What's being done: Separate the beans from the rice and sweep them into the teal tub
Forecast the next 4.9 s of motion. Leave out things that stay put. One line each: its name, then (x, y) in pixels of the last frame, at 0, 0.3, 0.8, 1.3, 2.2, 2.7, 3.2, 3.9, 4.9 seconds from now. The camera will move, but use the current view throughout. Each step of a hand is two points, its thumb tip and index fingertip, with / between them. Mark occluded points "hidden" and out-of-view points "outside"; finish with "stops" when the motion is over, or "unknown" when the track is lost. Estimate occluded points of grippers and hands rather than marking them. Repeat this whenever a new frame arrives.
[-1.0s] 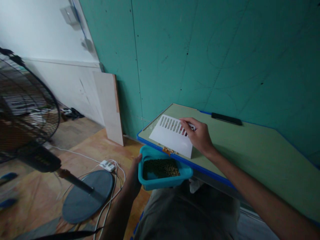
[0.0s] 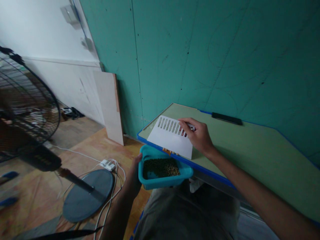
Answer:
white slotted plastic scraper: (171, 137) (170, 137) (170, 138) (174, 134) (186, 126) (189, 126) (186, 126) (182, 126) (196, 127)
right hand: (180, 122)/(178, 122) (180, 123)/(177, 122) (179, 124)/(176, 123) (183, 120)/(180, 120) (196, 114)/(194, 115) (200, 113)/(198, 115) (196, 114)/(194, 116) (194, 114)/(191, 115) (202, 112)/(201, 115)

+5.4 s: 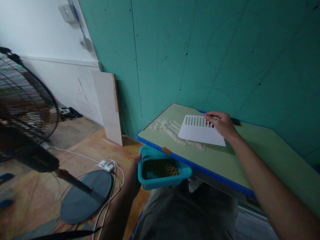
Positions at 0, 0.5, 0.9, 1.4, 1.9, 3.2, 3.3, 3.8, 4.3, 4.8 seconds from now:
white slotted plastic scraper: (202, 130) (200, 129) (199, 129) (192, 131) (187, 133) (204, 129) (202, 130) (187, 132) (184, 132) (188, 126)
right hand: (204, 115)/(203, 117) (204, 114)/(203, 116) (203, 114)/(202, 116) (197, 115)/(194, 116) (191, 116)/(189, 117) (206, 113)/(205, 114) (204, 113)/(203, 114) (193, 117)/(190, 118) (192, 116)/(190, 117) (198, 113)/(195, 115)

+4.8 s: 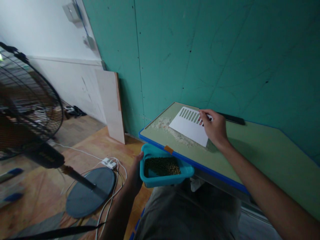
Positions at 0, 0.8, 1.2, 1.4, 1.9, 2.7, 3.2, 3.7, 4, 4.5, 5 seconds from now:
white slotted plastic scraper: (190, 125) (190, 126) (188, 125) (186, 126) (183, 127) (186, 129) (187, 129) (187, 128) (189, 128) (188, 129) (183, 132)
left hand: (145, 151)/(151, 157) (145, 152)/(153, 156) (145, 151)/(153, 155) (144, 151)/(152, 155) (146, 151)/(155, 153) (145, 151)/(155, 154) (146, 151)/(154, 154) (145, 151)/(154, 152) (145, 151)/(154, 152) (145, 151)/(154, 154) (145, 151)/(154, 151)
right hand: (200, 112)/(198, 114) (199, 112)/(196, 114) (198, 111)/(195, 112) (196, 112)/(193, 113) (194, 113)/(191, 114) (194, 114)/(192, 115) (195, 114)/(192, 115) (196, 113)/(193, 114) (197, 113)/(194, 114) (196, 113)/(194, 115) (190, 117)/(188, 118)

